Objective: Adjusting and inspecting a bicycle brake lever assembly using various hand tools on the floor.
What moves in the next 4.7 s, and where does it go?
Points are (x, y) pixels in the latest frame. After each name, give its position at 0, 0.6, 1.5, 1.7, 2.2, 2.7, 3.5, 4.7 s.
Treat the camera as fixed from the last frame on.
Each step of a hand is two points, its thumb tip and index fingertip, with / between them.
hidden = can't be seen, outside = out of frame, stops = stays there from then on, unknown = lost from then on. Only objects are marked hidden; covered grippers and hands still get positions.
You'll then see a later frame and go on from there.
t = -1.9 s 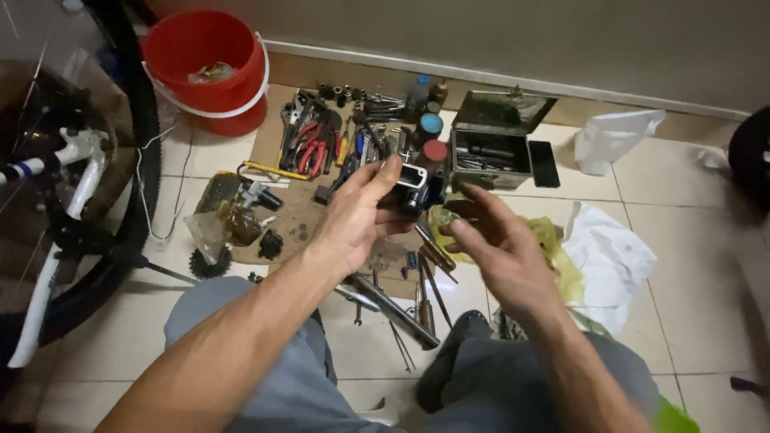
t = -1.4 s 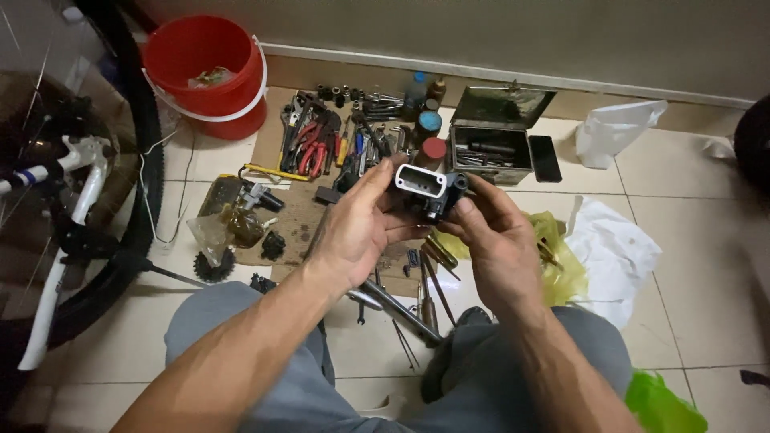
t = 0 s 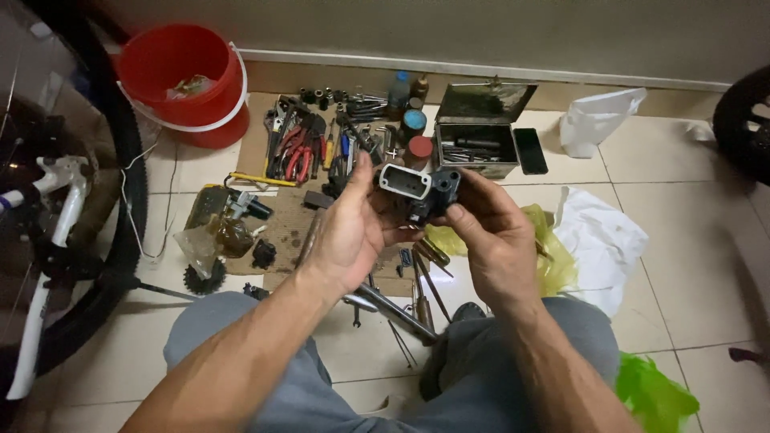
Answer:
black brake master cylinder: (417, 192) (410, 195) (401, 194) (397, 199) (391, 202) (399, 204) (357, 192) (333, 207)
left hand: (361, 156)/(402, 167) (378, 163)/(391, 151) (378, 178)/(379, 160) (377, 192)/(377, 171) (388, 211)/(374, 165) (406, 223)/(388, 175) (332, 169)/(326, 164) (309, 189)/(318, 189)
right hand: (451, 208)/(462, 167) (441, 212)/(450, 174) (430, 207)/(425, 208) (427, 213)/(417, 213) (423, 223)/(414, 215) (422, 222)/(420, 213) (441, 206)/(436, 203) (334, 345)/(338, 334)

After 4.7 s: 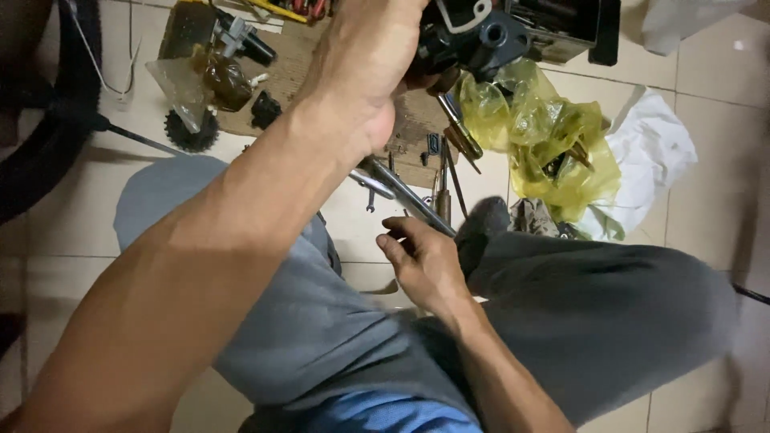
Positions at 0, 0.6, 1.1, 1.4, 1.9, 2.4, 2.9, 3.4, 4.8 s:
black brake master cylinder: (469, 34) (461, 0) outside outside outside outside outside outside outside
silver brake lever: (372, 184) (372, 184) (372, 184) (372, 184) (372, 184) (372, 184) (372, 184) (343, 165) (570, 69)
small hammer with metal handle: (407, 196) (393, 175) (387, 171) (383, 167) (437, 171) (444, 183) (423, 211) stops
left hand: outside outside outside outside (317, 47)/outside outside outside outside outside
right hand: (381, 236)/(383, 223) (419, 192)/(412, 190) (399, 189)/(405, 182) (398, 186)/(393, 183) (430, 180)/(432, 192) (439, 191)/(443, 205) (393, 179)/(391, 180) (362, 174)/(355, 161) (570, 109)/(576, 54)

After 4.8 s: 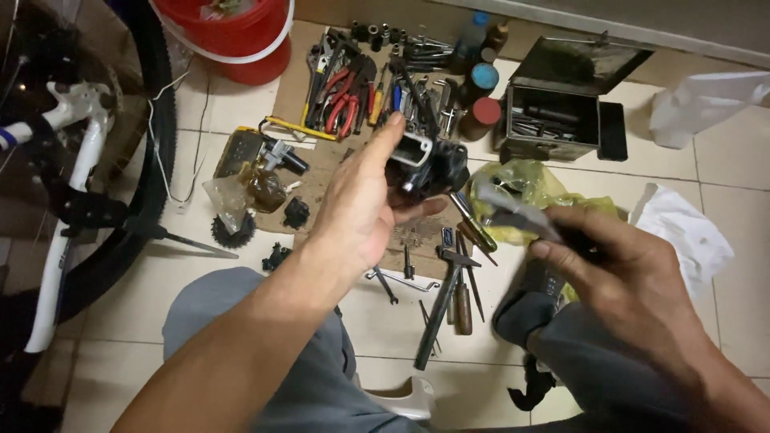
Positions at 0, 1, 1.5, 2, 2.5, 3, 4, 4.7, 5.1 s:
black brake master cylinder: (423, 166) (444, 189) (441, 200) (440, 206) (442, 207) (445, 210) stops
silver brake lever: (535, 223) (541, 261) (526, 268) (526, 277) (526, 279) (523, 286) (527, 296) (536, 294) (541, 298)
left hand: (396, 124)/(414, 133) (455, 142)/(421, 123) (459, 146)/(422, 135) (459, 151)/(402, 139) (460, 152)/(403, 140) (457, 152)/(441, 162) (459, 160)/(406, 144) (456, 153)/(404, 142) (455, 159)/(405, 143)
right hand: (537, 259)/(538, 212) (505, 281)/(493, 274) (499, 298)/(482, 294) (500, 300)/(486, 309) (497, 296)/(482, 312) (486, 295)/(484, 324) (484, 296)/(485, 326) (493, 289)/(485, 313) (490, 288)/(488, 326)

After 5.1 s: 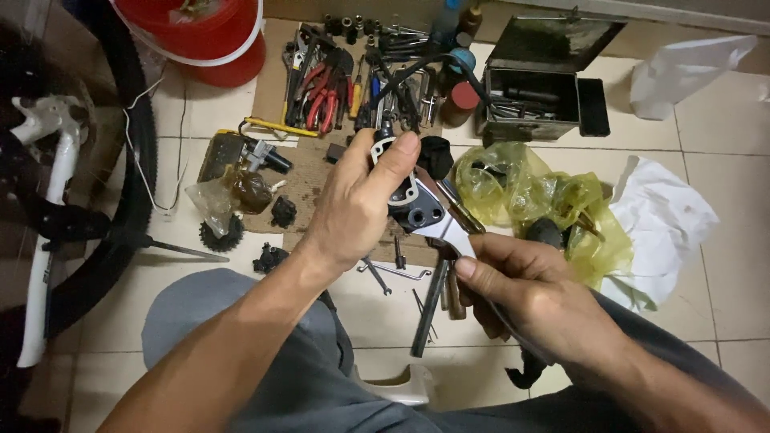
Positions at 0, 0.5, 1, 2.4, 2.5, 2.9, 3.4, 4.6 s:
black brake master cylinder: (405, 195) (407, 194) (407, 194) (400, 196) (399, 195) (400, 197) (418, 203) (419, 203)
silver brake lever: (468, 255) (465, 254) (463, 254) (465, 252) (462, 251) (462, 255) (477, 278) (466, 277)
left hand: (405, 137)/(368, 127) (410, 134)/(408, 156) (407, 133)/(409, 140) (400, 147)/(397, 162) (399, 140)/(401, 159) (402, 141)/(400, 160) (429, 160)/(418, 169) (404, 188)/(429, 202)
right hand: (456, 263)/(456, 300) (454, 265)/(457, 293) (452, 265)/(449, 288) (451, 261)/(446, 287) (450, 263)/(440, 277) (449, 265)/(447, 293) (457, 227)/(446, 252) (446, 221)/(445, 251)

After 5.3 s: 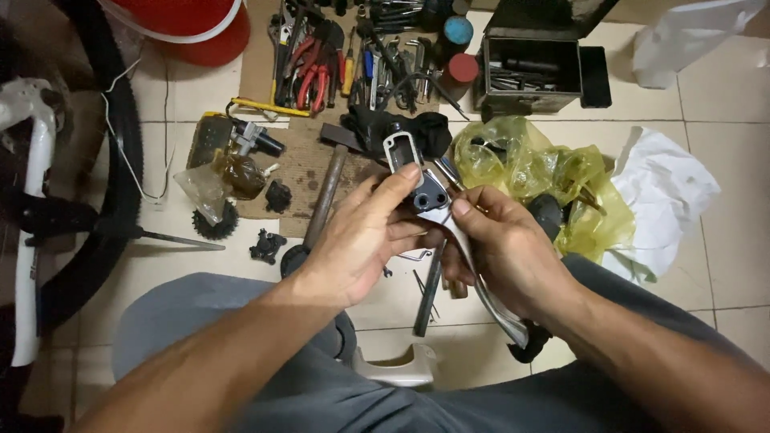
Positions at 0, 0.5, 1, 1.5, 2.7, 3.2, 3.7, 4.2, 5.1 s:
black brake master cylinder: (414, 178) (415, 179) (412, 179) (409, 172) (403, 175) (304, 124) (303, 118) (302, 125) (320, 116)
silver brake lever: (469, 259) (462, 266) (456, 269) (454, 270) (434, 267) (372, 199) (363, 181) (360, 182) (373, 169)
left hand: (413, 173)/(421, 174) (409, 172)/(375, 176) (412, 169)/(412, 178) (408, 164)/(409, 165) (402, 170)/(389, 162) (304, 121)/(320, 127) (303, 116)/(337, 129) (308, 108)/(320, 120) (331, 105)/(335, 124)
right hand: (455, 206)/(454, 213) (447, 215)/(432, 168) (442, 214)/(424, 168) (430, 238)/(425, 166) (426, 245)/(419, 161) (459, 203)/(456, 202) (402, 236)/(404, 234) (420, 229)/(417, 227) (476, 214)/(476, 214)

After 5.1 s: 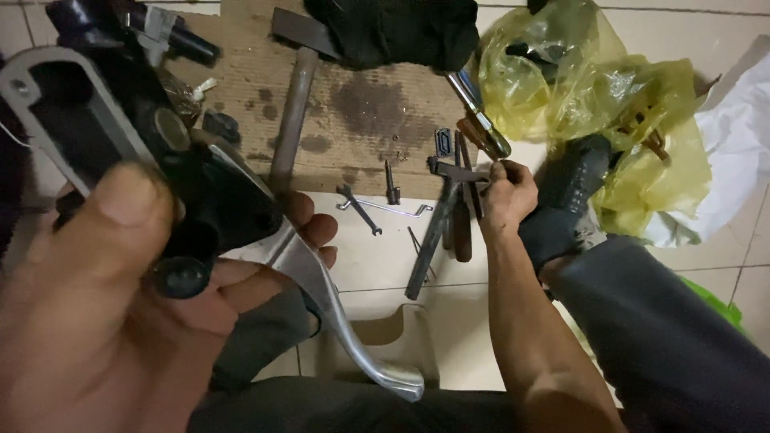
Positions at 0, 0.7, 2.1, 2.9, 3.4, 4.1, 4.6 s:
black brake master cylinder: (150, 162) (157, 169) (166, 158) (131, 157) (174, 214) (195, 226) (220, 242)
silver brake lever: (325, 298) (328, 308) (322, 306) (327, 368) (336, 424) (313, 424) (318, 429)
small hammer with metal handle: (433, 231) (434, 237) (426, 249) stops
small pivot bolt: (397, 196) (397, 196) (372, 210) hidden hidden hidden hidden
left hand: (140, 176)/(230, 131) (137, 183)/(232, 141) (136, 201)/(128, 111) unknown
right hand: (499, 165)/(499, 164) (456, 189)/(469, 176) (401, 206)/(402, 195) (448, 253)/(478, 179) (289, 380)/(280, 366) (266, 333)/(310, 317) (320, 232)/(397, 273)

